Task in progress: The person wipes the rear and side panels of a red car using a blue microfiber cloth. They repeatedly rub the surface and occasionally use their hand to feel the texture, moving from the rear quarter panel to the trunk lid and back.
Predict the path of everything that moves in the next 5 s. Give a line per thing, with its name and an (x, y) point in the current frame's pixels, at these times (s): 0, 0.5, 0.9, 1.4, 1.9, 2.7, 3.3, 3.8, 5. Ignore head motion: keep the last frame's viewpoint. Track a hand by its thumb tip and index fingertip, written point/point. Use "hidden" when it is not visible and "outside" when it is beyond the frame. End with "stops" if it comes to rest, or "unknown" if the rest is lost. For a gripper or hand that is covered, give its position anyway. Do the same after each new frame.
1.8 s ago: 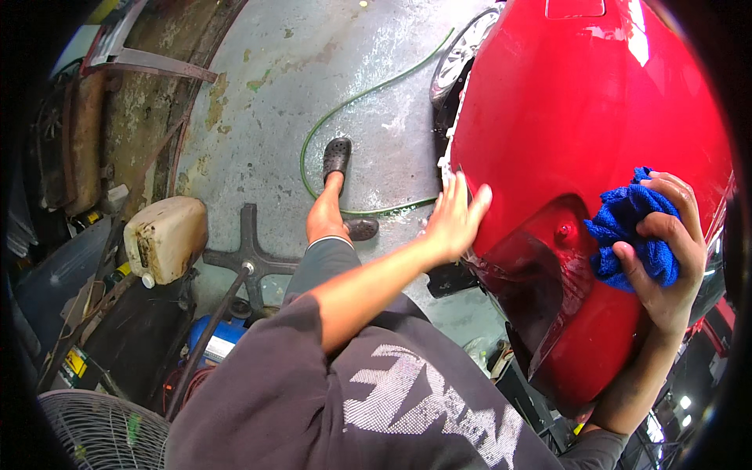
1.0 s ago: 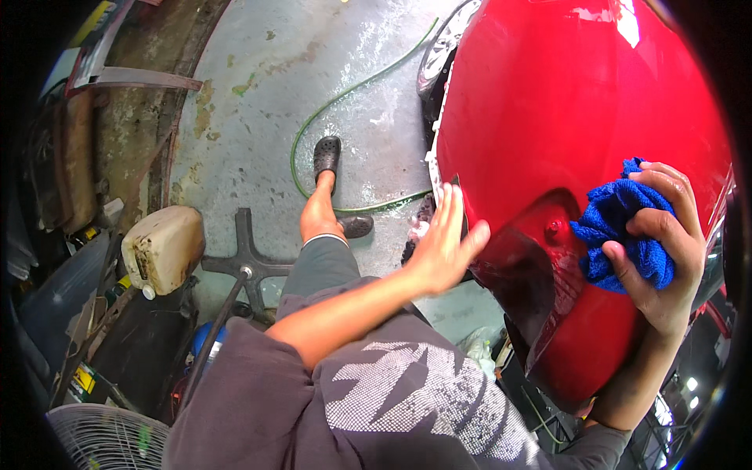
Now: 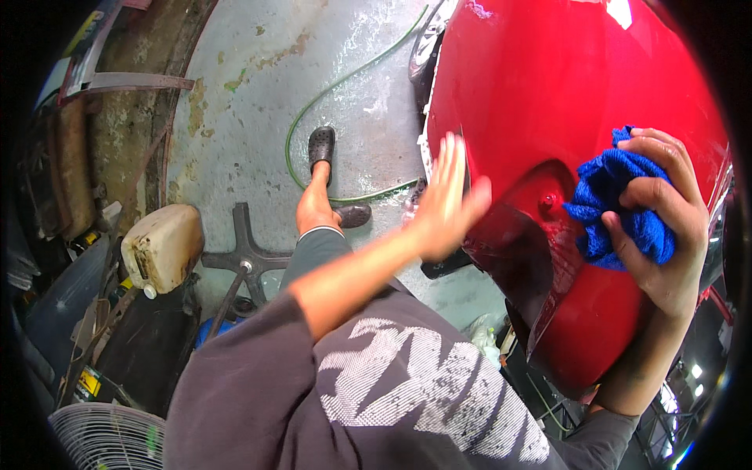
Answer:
blue microfiber cloth: (616, 202) (630, 194) (626, 197) (613, 183) (633, 201) (664, 179) (649, 183) (646, 186) (668, 210)
dark sandpaper pad: (465, 179) (462, 205) (455, 202) (449, 215) (463, 174) (512, 41) (469, 193) (459, 202) (456, 182)
left hand: (481, 187)/(454, 140) (482, 211)/(451, 160) (473, 210)/(444, 170) (472, 244)/(442, 191) (480, 226)/(462, 159) (523, 100)/(516, 51) (477, 221)/(463, 160) (477, 222)/(450, 170) (473, 204)/(449, 155)
right hand: (624, 217)/(639, 202) (642, 213)/(648, 193) (641, 218)/(646, 195) (620, 210)/(631, 189) (634, 210)/(645, 211) (664, 186)/(676, 189) (653, 191)/(665, 189) (651, 192)/(662, 189) (661, 224)/(676, 218)

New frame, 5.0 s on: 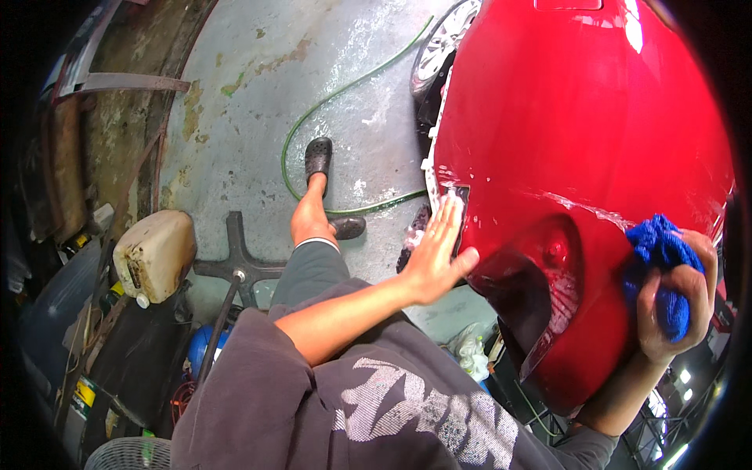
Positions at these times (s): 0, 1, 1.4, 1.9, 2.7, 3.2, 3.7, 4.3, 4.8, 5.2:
blue microfiber cloth: (662, 264) (652, 264) (656, 264) (657, 262) (678, 262) (666, 211) (676, 214) (673, 227) stops
dark sandpaper pad: (459, 211) (449, 144) (454, 109) (458, 72) (441, 149) hidden hidden hidden (437, 150) (433, 145)
left hand: (477, 235)/(453, 182) (461, 168)/(446, 125) (468, 138)/(451, 97) (470, 96)/(451, 68) (455, 176)/(439, 139) (471, 110)/(452, 81) (472, 82)/(454, 60) (456, 105)/(448, 86) (451, 176)/(438, 137) (439, 169)/(432, 139)
right hand: (654, 275)/(668, 274) (647, 275)/(661, 278) (654, 280)/(669, 289) (655, 279)/(670, 286) (672, 270)/(687, 273) (640, 217)/(674, 199) (645, 233)/(676, 216) (644, 245)/(676, 223) stops

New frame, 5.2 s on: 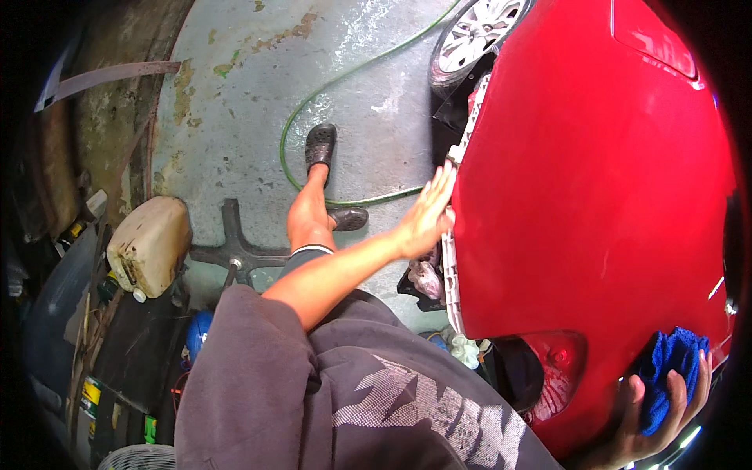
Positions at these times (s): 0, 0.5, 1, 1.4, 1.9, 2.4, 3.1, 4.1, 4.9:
blue microfiber cloth: (670, 370) (671, 380) (651, 384) (646, 391) (644, 390) (647, 390) (647, 373) (653, 397) (649, 391)
dark sandpaper pad: (455, 172) (449, 161) (471, 183) (496, 131) hidden hidden (476, 254) (535, 162) (512, 223)
left hand: (458, 206)/(454, 163) (449, 175)/(445, 153) (479, 209)/(467, 160) (505, 167)/(494, 118) (528, 124)/(508, 76) (528, 125)/(507, 79) (492, 284)/(471, 227) (541, 221)/(529, 145) (514, 290)/(521, 208)
right hand: (640, 380)/(679, 368) (640, 378)/(676, 372) (649, 377)/(652, 394) (646, 386)/(645, 409) (639, 385)/(642, 409) (637, 383)/(646, 400) (643, 377)/(652, 387) (644, 396)/(653, 407) (633, 398)/(644, 411)

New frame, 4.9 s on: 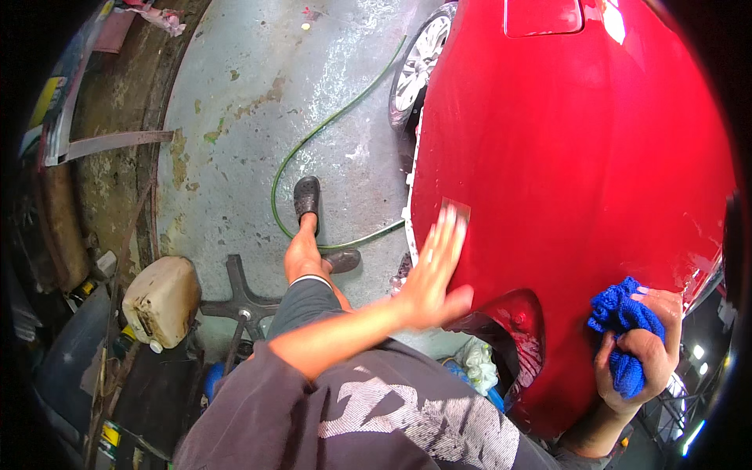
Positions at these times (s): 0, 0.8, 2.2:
blue microfiber cloth: (625, 323) (681, 316) (685, 264)
dark sandpaper pad: (455, 220) (500, 45) hidden
left hand: (474, 276)/(459, 206) (519, 85)/(491, 43) (553, 191)/(535, 113)
right hand: (613, 337)/(625, 343) (653, 306)/(680, 296) (675, 260)/(691, 259)

